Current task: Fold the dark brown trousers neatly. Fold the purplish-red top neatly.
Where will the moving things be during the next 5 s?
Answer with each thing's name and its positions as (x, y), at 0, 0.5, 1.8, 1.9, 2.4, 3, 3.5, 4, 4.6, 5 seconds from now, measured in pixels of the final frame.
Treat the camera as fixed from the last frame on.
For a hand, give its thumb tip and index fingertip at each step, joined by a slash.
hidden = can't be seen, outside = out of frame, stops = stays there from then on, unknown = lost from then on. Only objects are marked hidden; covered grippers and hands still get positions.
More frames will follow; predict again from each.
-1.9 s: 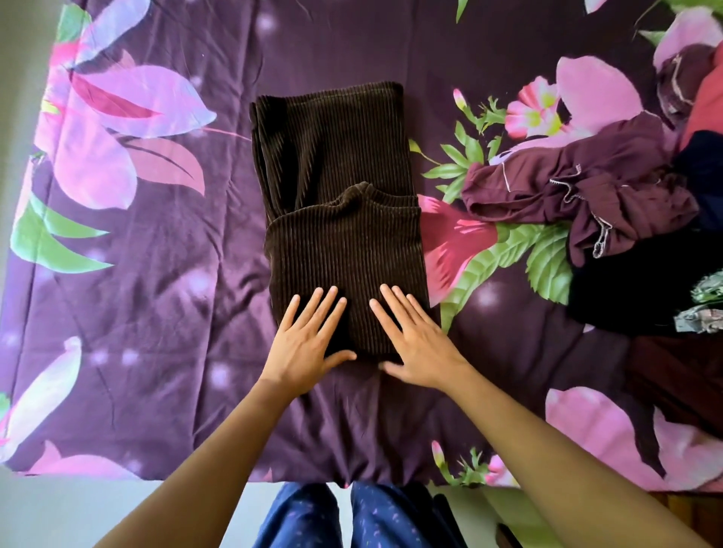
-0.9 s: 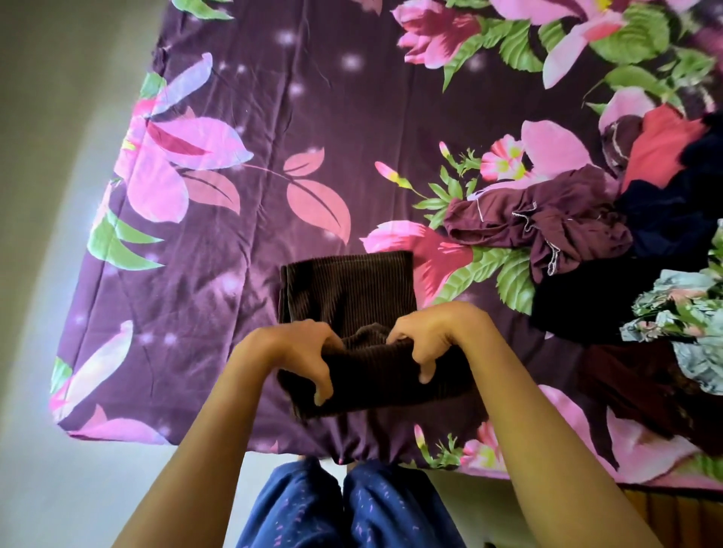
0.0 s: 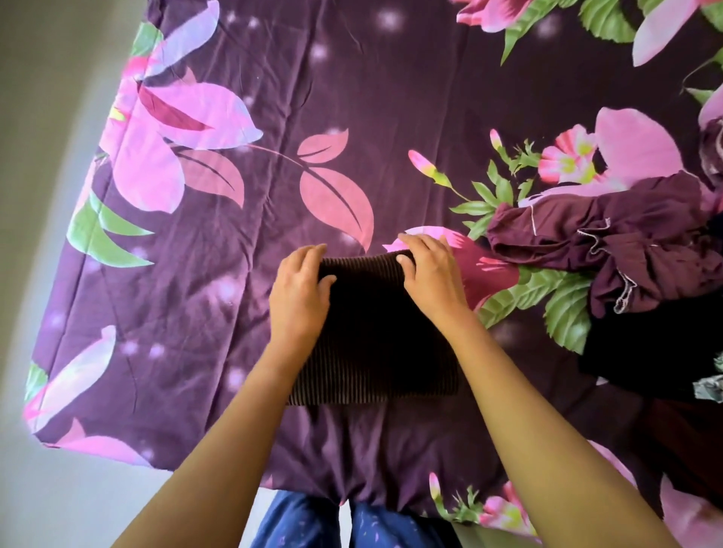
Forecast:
dark brown corduroy trousers: (371, 330) (368, 326) (248, 293) (226, 292) (211, 292) stops
purplish-red top with white flowers: (610, 237) (610, 237) (610, 237) (610, 237) (610, 237) (610, 237) (610, 237) (610, 237) (605, 235) (626, 236)
left hand: (326, 276)/(319, 251) (357, 296)/(333, 262) (130, 280)/(120, 289) (115, 286)/(103, 283) (272, 326)/(269, 280) (671, 443)/(634, 392) outside/(702, 362) (687, 307)/(655, 289) (628, 256)/(599, 243) (678, 235)/(638, 223)
right hand: (405, 254)/(403, 236) (378, 289)/(393, 255) (272, 301)/(292, 303) (244, 319)/(267, 309) (306, 338)/(324, 301) (722, 465)/outside outside (716, 312)/(707, 303) (659, 276)/(680, 251) outside/(722, 256)

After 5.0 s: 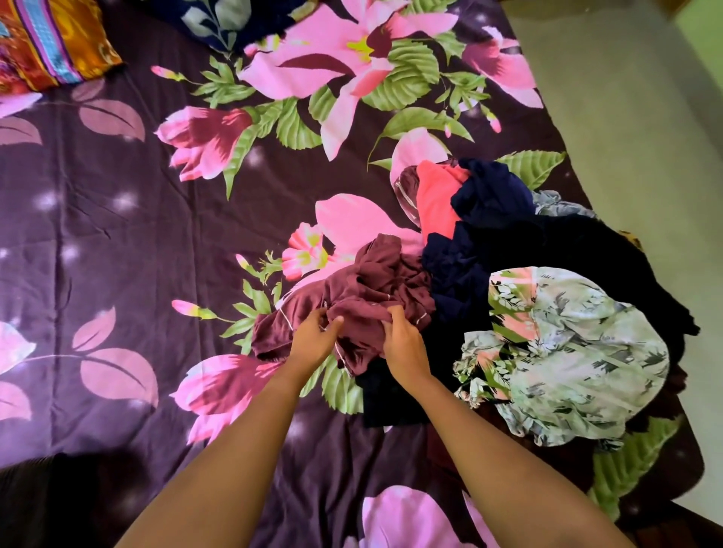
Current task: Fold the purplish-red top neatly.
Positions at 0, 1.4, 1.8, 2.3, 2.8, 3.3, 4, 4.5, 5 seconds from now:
purplish-red top with white flowers: (356, 303) (186, 511) (65, 499) outside (100, 459) (122, 450) (3, 531) (124, 489) (64, 515)

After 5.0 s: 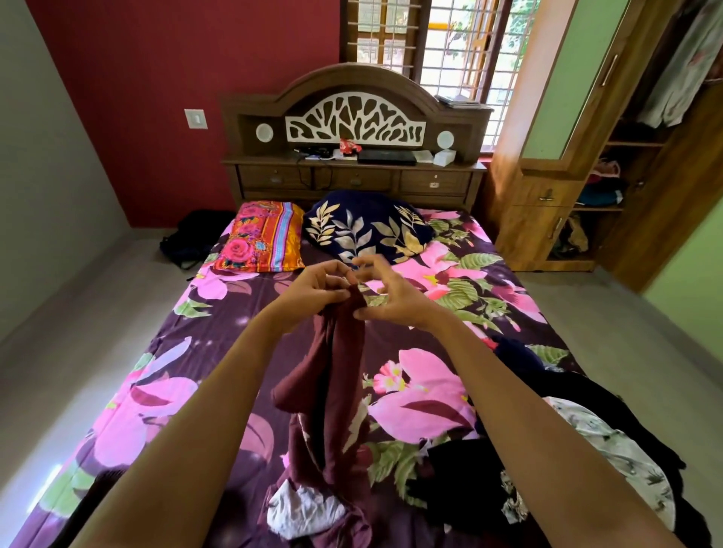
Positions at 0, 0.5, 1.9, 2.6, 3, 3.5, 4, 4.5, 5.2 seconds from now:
purplish-red top with white flowers: (328, 401) (343, 387) (336, 371) (339, 425) (320, 131) (320, 255) (330, 359) (329, 292) (328, 322)
left hand: (347, 298)/(351, 286) (341, 304)/(337, 278) (293, 287)/(298, 277) (295, 363)/(283, 368) (286, 80)/(291, 91) (242, 248)/(258, 254) (261, 376)/(269, 383) (285, 254)/(291, 247) (248, 328)/(267, 324)
right hand: (355, 316)/(355, 272) (380, 290)/(369, 285) (445, 291)/(436, 288) (394, 370)/(393, 367) (385, 114)/(384, 95) (401, 242)/(390, 231) (398, 404)/(407, 388) (402, 249)/(402, 246) (426, 319)/(418, 303)

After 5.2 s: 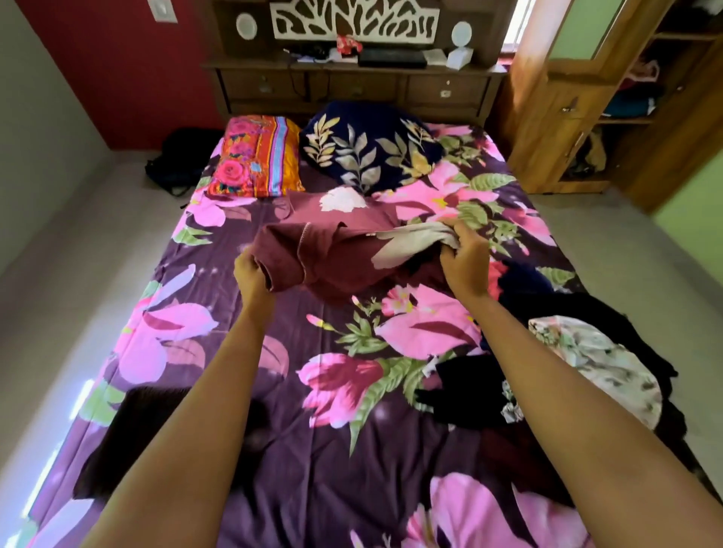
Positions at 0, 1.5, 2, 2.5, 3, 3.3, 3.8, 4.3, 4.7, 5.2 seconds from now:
purplish-red top with white flowers: (345, 246) (346, 365) (344, 316) (344, 322) (344, 323) (343, 325) (343, 323) (331, 312) (326, 314) (325, 323)
left hand: (259, 253)/(279, 248) (304, 342)/(310, 339) (304, 342)/(298, 340) (293, 397)/(283, 397) (291, 412)/(276, 415) (275, 416)/(272, 421) (272, 396)/(267, 403) (315, 390)/(319, 380) (315, 376)/(314, 375) (307, 381)/(307, 378)
right hand: (450, 242)/(441, 225) (404, 355)/(406, 350) (387, 340)/(390, 328) (407, 381)/(417, 365) (396, 381)/(402, 382) (414, 395)/(420, 400) (422, 380)/(425, 385) (325, 383)/(319, 371) (338, 391)/(333, 383) (351, 411)/(369, 399)

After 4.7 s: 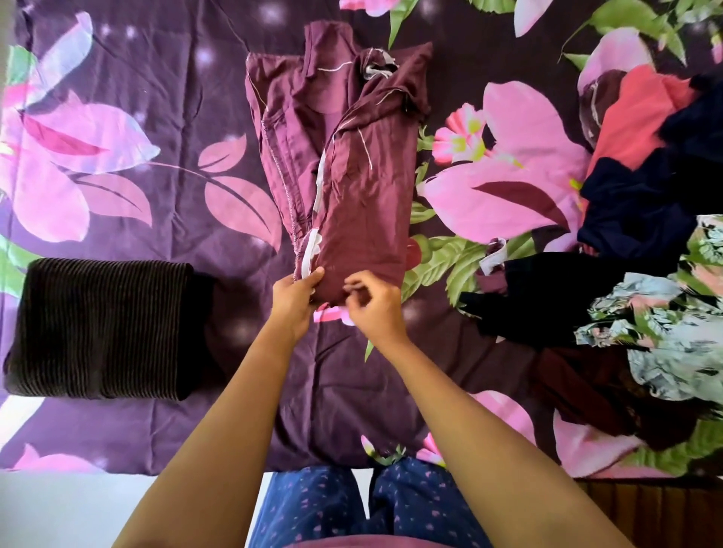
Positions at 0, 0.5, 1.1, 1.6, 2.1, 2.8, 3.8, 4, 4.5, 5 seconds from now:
purplish-red top with white flowers: (345, 164) (340, 173) (355, 145) (463, 198) hidden (589, 409) outside (470, 383) outside (404, 181)
left hand: (323, 271)/(321, 274) (310, 275)/(310, 272) (277, 155)/(272, 153) unknown
right hand: (359, 299)/(351, 284) (371, 306)/(397, 288) (501, 218)/(494, 187) unknown

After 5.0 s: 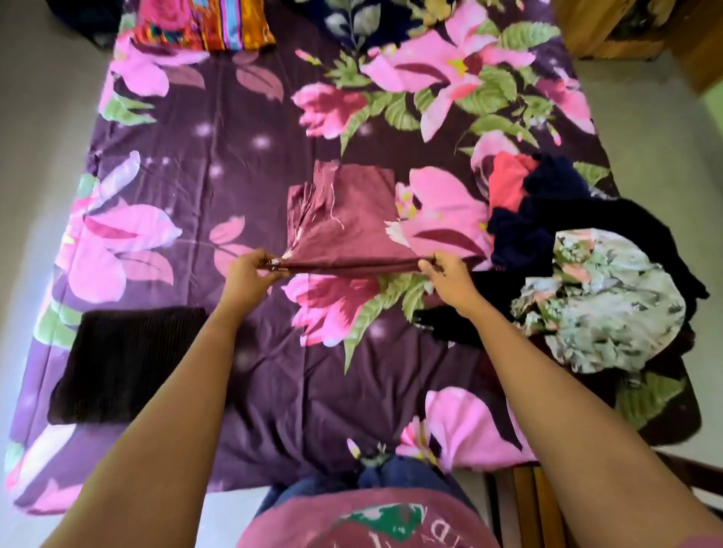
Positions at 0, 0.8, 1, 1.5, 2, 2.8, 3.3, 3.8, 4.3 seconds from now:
purplish-red top with white flowers: (345, 224) (354, 335) (352, 319) (352, 308) (353, 304) (366, 365) (357, 351) (356, 357) (320, 381)
left hand: (285, 286)/(276, 280) (307, 442)/(300, 434) (307, 378)/(302, 372) (332, 370)/(326, 336) (315, 380)/(327, 343) (319, 372)/(319, 363) (306, 361)/(293, 360) (351, 384)/(351, 391) (291, 383)/(272, 380)
right hand: (421, 274)/(422, 277) (418, 409)/(423, 414) (414, 360)/(417, 365) (384, 349)/(384, 333) (398, 369)/(372, 343) (406, 356)/(396, 358) (358, 336)/(355, 307) (352, 354)/(361, 329) (323, 364)/(328, 345)

